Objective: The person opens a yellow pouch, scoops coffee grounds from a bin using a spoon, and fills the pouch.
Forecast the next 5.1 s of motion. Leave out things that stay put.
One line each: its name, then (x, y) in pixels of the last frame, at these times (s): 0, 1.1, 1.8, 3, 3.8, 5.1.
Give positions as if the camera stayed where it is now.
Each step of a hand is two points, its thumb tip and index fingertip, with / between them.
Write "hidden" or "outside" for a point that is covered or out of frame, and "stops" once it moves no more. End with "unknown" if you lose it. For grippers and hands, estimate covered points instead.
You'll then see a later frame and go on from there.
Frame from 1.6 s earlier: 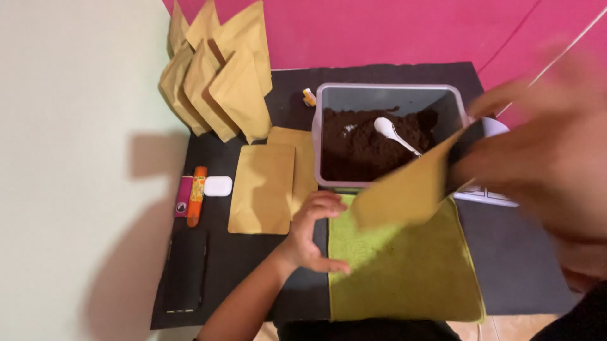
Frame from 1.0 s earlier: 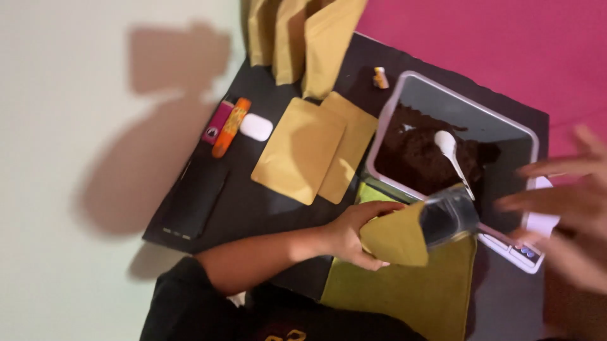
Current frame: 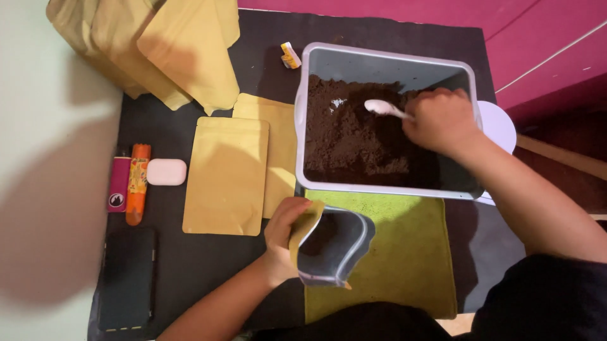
yellow foil-lined pouch: (329, 244) (333, 230) (343, 188) (347, 262) (344, 253) outside
white plastic spoon: (391, 110) (387, 152) (447, 112) (389, 290) (445, 260) (389, 144)
left hand: (335, 249)/(309, 202) (350, 257)/(312, 191) (343, 240)/(319, 170) (345, 267)/(328, 207) (348, 263)/(324, 208) (352, 282)/(359, 221)
right hand: (409, 119)/(416, 116) (394, 148)/(389, 147) (472, 96)/(457, 101) outside/(418, 337) (567, 272)/(565, 215) outside

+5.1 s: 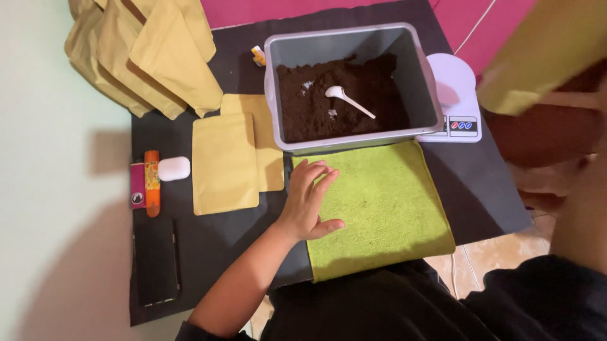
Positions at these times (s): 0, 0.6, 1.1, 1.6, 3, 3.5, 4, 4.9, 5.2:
yellow foil-lined pouch: (541, 52) (498, 48) (498, 48) (504, 29) (292, 193) (290, 140) (292, 133) (288, 133) (313, 155)
white plastic spoon: (349, 100) (349, 100) (349, 100) (349, 100) (365, 127) (407, 83) (356, 88) (425, 37) (418, 38)
left hand: (342, 225)/(339, 173) (344, 216)/(340, 174) (344, 216)/(341, 175) (344, 208)/(322, 173) (238, 152)/(251, 159) (290, 168)/(240, 134) (288, 170)/(240, 131) (287, 172)/(239, 131) (302, 179)/(260, 139)
right hand: outside (586, 68)/(570, 76) (573, 48)/(561, 56) outside/(528, 17) (383, 126)/(376, 103) (462, 64)/(462, 53) (383, 68)/(379, 58) (492, 27)/(492, 24) (348, 126)/(363, 131)

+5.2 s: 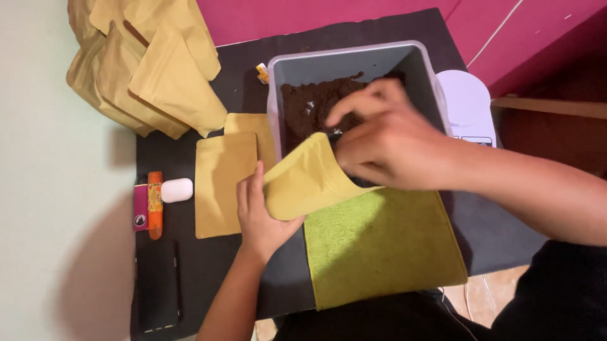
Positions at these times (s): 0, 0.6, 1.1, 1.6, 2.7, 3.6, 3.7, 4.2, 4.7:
yellow foil-lined pouch: (313, 178) (298, 159) (312, 168) (311, 165) (309, 165) (313, 166) (313, 166) (334, 198) (359, 215)
white plastic spoon: (419, 69) (407, 69) (354, 140) (438, 49) (449, 51) (441, 70) (454, 60) hidden hidden
left hand: (301, 203)/(257, 165) (296, 202)/(248, 161) (299, 207)/(255, 160) (301, 207)/(256, 160) (300, 207)/(256, 161) (302, 209)/(261, 160) (303, 209)/(261, 160) (329, 226)/(298, 184) (336, 249)/(323, 192)
right hand: (344, 161)/(360, 167) (474, 23)/(471, 14) (367, 126)/(361, 119) (513, 5)/outside (539, 23)/(538, 23) (497, 39)/(493, 38) (538, 31)/(534, 26) (362, 188)/(390, 200) (372, 219)/(369, 216)

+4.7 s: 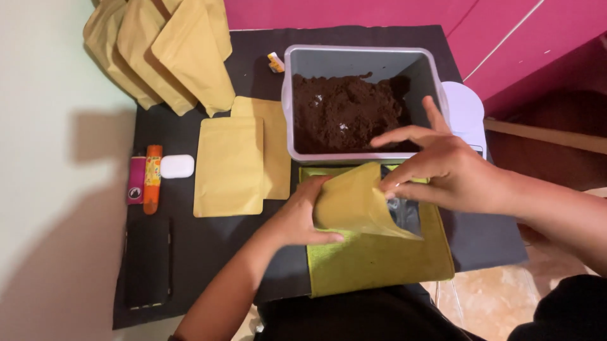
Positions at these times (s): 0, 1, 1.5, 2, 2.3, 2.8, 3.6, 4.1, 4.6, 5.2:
yellow foil-lined pouch: (365, 203) (359, 208) (369, 200) (375, 184) (389, 193) (382, 195) (383, 205) (381, 209) (359, 219) (375, 191)
left hand: (339, 234)/(331, 178) (345, 224)/(340, 180) (351, 218)/(352, 179) (350, 216)/(346, 171) (348, 209)/(346, 177) (354, 236)/(360, 181) (358, 243)/(355, 170) (352, 218)/(347, 174) (354, 225)/(350, 180) (353, 239)/(341, 168)
right hand: (391, 198)/(388, 194) (383, 216)/(405, 227) (400, 201)/(393, 200) (412, 164)/(400, 160) (414, 184)/(401, 189) (423, 180)/(442, 193) (414, 189)/(432, 195) (410, 205)/(409, 212) (371, 212)/(389, 222) (412, 161)/(411, 159)

